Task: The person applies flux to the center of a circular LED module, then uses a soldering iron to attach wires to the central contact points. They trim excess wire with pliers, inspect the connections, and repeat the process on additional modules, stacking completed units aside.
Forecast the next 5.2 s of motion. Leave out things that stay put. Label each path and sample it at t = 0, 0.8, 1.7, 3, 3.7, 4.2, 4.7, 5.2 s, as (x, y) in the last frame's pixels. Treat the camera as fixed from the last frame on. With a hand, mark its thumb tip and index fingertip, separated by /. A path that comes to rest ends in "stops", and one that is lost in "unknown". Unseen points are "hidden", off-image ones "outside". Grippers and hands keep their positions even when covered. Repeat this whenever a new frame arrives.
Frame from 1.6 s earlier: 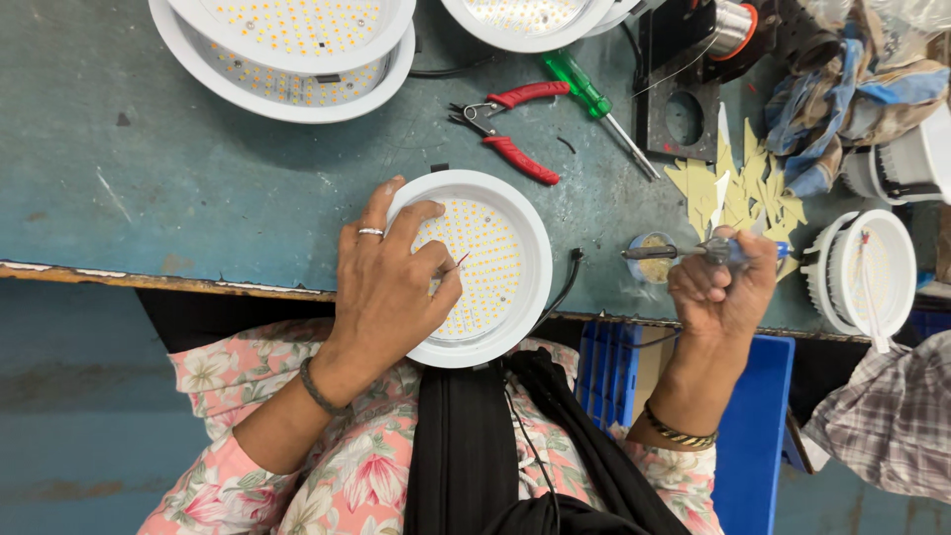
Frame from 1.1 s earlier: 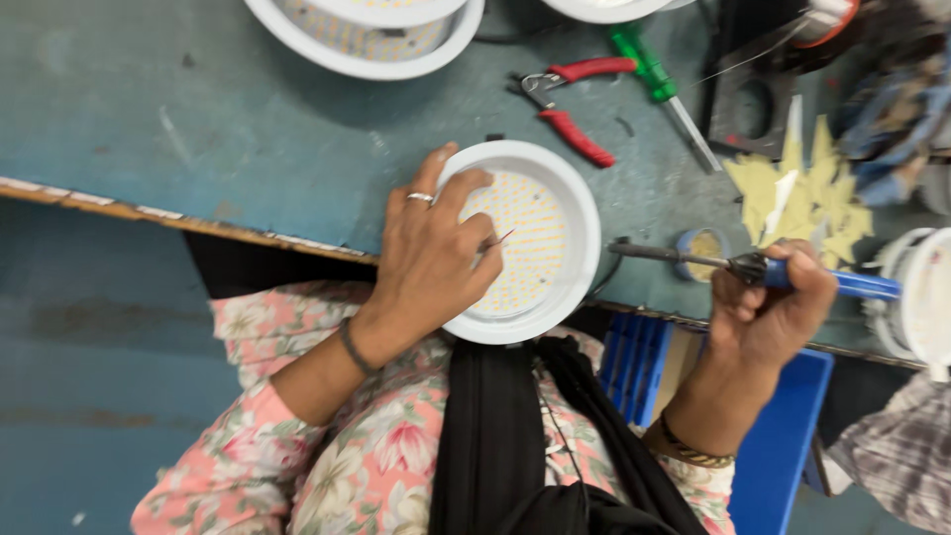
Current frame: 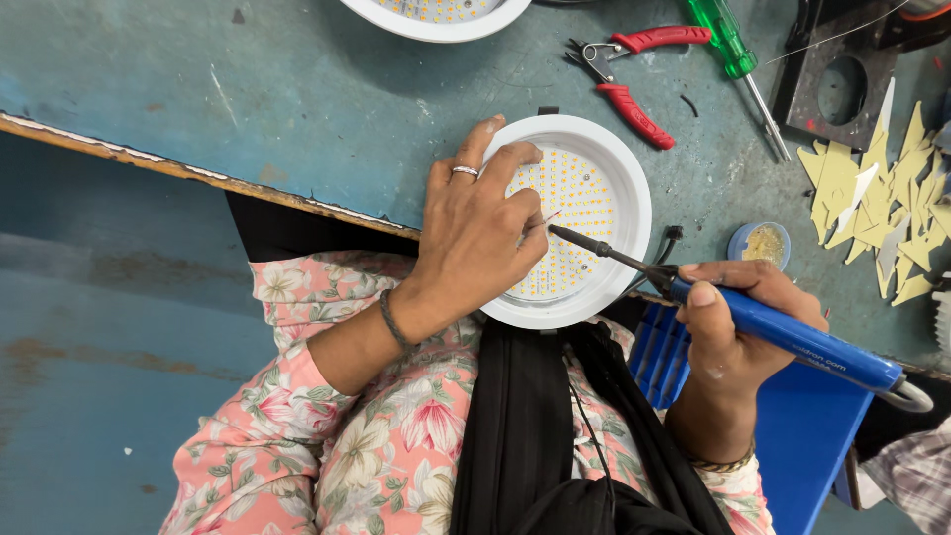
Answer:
blue soldering iron: (706, 299) (724, 304) (722, 297) (692, 190) (653, 146) (648, 187) (644, 210) (639, 217)
round white LED module: (553, 221) (553, 221) (553, 221) (541, 226) (549, 172) (552, 186) (553, 203) (553, 202)
left hand: (533, 226)/(522, 223) (533, 225)/(522, 222) (533, 225)/(523, 220) (509, 301)/(495, 263) (536, 145)/(559, 117) (535, 197)/(533, 193) (523, 199)/(540, 187) (531, 218)/(538, 210)
right hand: (701, 277)/(698, 276) (710, 288)/(760, 286) (706, 283)/(730, 271) (651, 229)/(686, 191) (618, 197)/(643, 163) (613, 237)/(639, 195) (605, 250)/(633, 218) (603, 254)/(630, 224)

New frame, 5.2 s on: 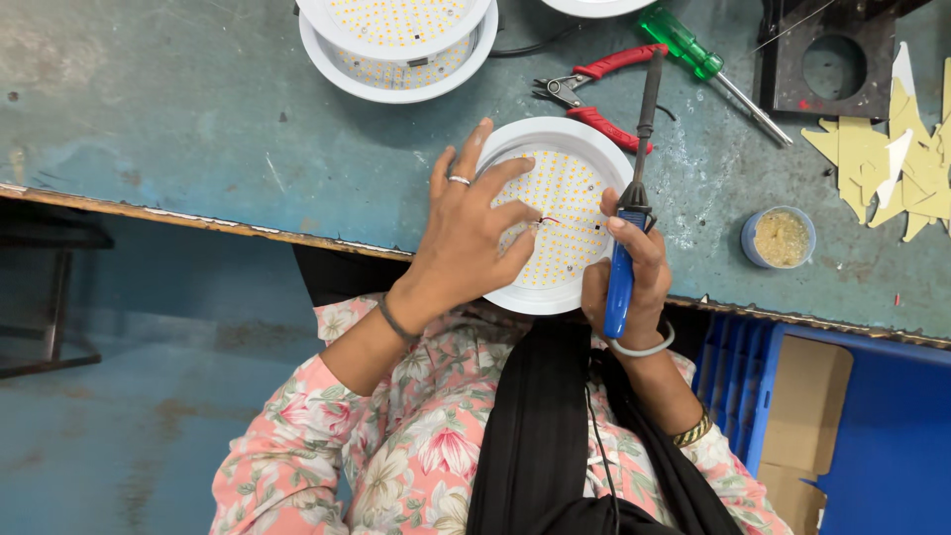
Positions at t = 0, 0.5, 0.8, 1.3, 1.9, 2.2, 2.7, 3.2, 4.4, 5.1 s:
blue soldering iron: (632, 217) (640, 221) (789, 279) (840, 259) (771, 230) (715, 208) (688, 217) (681, 223) (759, 227) outside
small blue flux tub: (779, 238) (779, 238) (779, 238) (779, 238) (658, 253) (620, 235) (602, 235) (592, 237) (639, 233) (820, 232)
left hand: (527, 233)/(532, 224) (541, 234)/(535, 229) (533, 232)/(527, 231) (523, 240)/(522, 235) (550, 241)/(547, 234) (555, 235)/(553, 227) (557, 230)/(549, 227) (562, 237)/(551, 227) (554, 236)/(546, 232) (553, 235)/(541, 232)
right hand: (608, 260)/(617, 223) (605, 256)/(628, 225) (726, 297)/(763, 281) (704, 263)/(809, 252) (635, 298)/(739, 249) (618, 275)/(677, 228) (602, 270)/(647, 234) (594, 274)/(640, 237) (634, 273)/(719, 246) (788, 259)/(922, 258)

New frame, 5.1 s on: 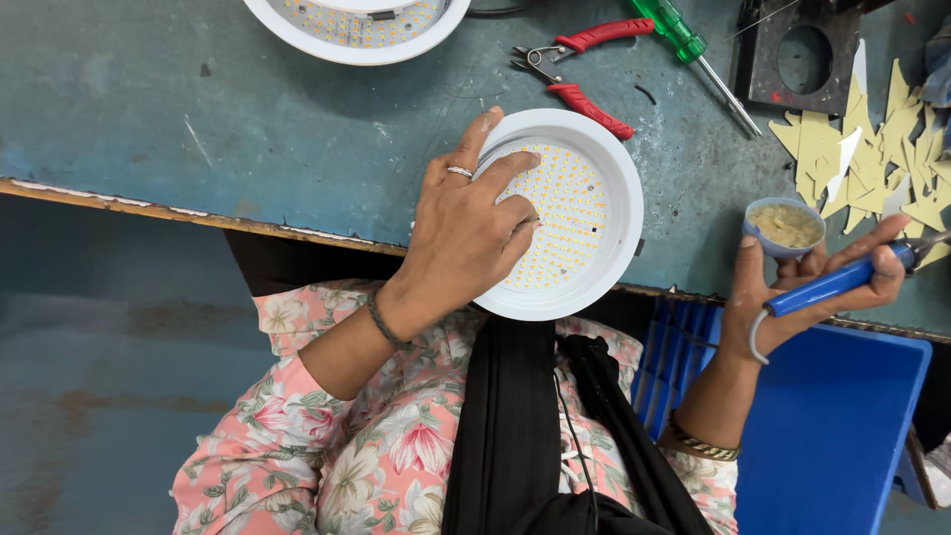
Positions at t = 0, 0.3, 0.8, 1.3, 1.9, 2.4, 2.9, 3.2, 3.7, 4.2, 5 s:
blue soldering iron: (884, 262) (888, 263) (789, 300) (812, 279) (777, 236) (791, 228) (853, 266) (829, 277) (720, 288) (703, 291) (712, 289)
right hand: (742, 249)/(861, 255) (757, 243)/(863, 257) (818, 303)/(816, 291) (838, 264)/(825, 268) (800, 214)/(785, 217) (821, 206)/(803, 215) (888, 248)/(856, 255) (873, 265)/(840, 273) (737, 275)/(743, 277) (708, 279)/(709, 282) (720, 274)/(722, 281)

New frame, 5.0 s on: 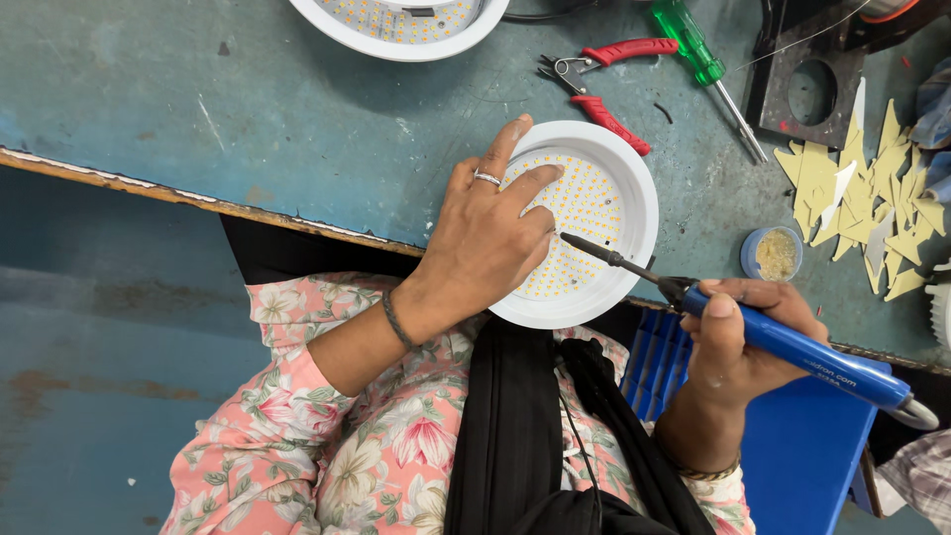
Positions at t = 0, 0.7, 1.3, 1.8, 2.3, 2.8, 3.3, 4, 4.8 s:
blue soldering iron: (713, 309) (730, 310) (746, 303) (830, 324) (819, 264) (812, 224) (768, 258) (700, 274) (659, 270)
round white LED module: (560, 226) (560, 226) (560, 226) (558, 229) (331, 201) hidden hidden hidden hidden
round white LED module: outside outside outside outside outside outside outside (541, 231) (553, 229)
left hand: (541, 235)/(530, 230) (541, 234)/(531, 230) (543, 232)/(534, 225) (522, 180)/(530, 129) (260, 135)/(264, 105) unknown
right hand: (723, 295)/(722, 301) (736, 294)/(740, 299) (761, 289)/(762, 297) (878, 334)/(885, 319) unknown

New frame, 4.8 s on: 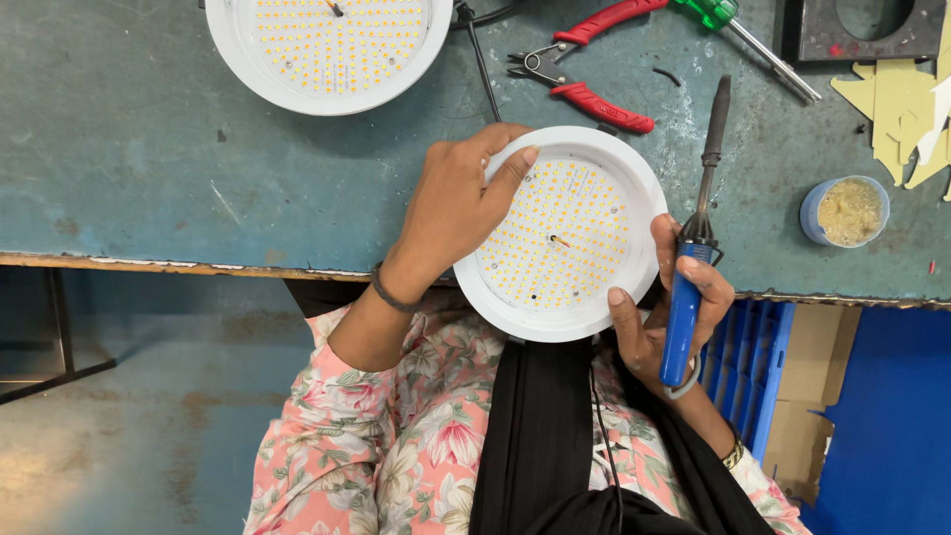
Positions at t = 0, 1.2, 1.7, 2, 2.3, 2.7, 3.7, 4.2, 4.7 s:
blue soldering iron: (694, 259) (686, 177) (724, 150) (716, 203) (742, 184) (711, 203) (712, 205) outside outside
round white LED module: (559, 235) (563, 239) (578, 240) (581, 240) (584, 222) (579, 221) (578, 220) (568, 226) (577, 219)
left hand: (534, 149)/(536, 138) (564, 251)/(564, 227) (543, 223)/(539, 216) (548, 233)/(541, 228) (551, 213)/(542, 200) (551, 225)/(565, 222) (555, 238)/(557, 231) (549, 245)/(550, 233) (540, 245)/(533, 230)
right hand: (611, 290)/(679, 265) (645, 236)/(666, 186) (652, 207)/(692, 156) (642, 249)/(688, 203) (645, 235)/(711, 189) (634, 247)/(686, 208) (632, 251)/(691, 212) outside outside

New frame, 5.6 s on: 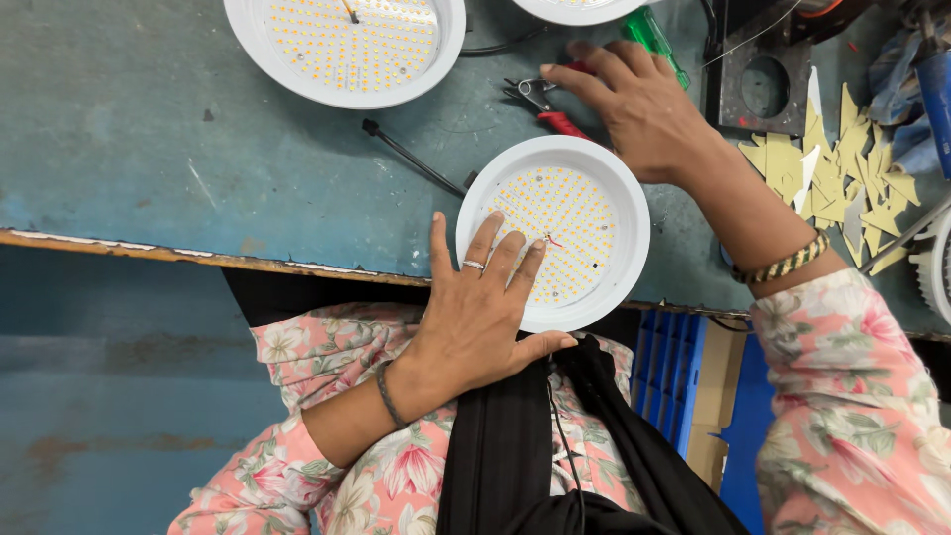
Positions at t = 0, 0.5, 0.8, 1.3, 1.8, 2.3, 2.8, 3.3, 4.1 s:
round white LED module: (553, 235) (557, 229) (564, 221) (566, 222) stops
red-handled cutting pliers: (562, 100) (750, 128) (668, 250) (653, 255) (640, 273) (639, 265) stops
left hand: (567, 345)/(535, 245) (591, 328)/(551, 222) (599, 316)/(560, 214) (578, 265)/(559, 226) (563, 230)/(559, 224) stops
right hand: (565, 150)/(552, 69) (731, 179)/(728, 87) (691, 274)/(630, 247) (663, 258)/(613, 258) (653, 278)/(598, 276) (648, 277)/(603, 275) (650, 283)/(608, 279) stops

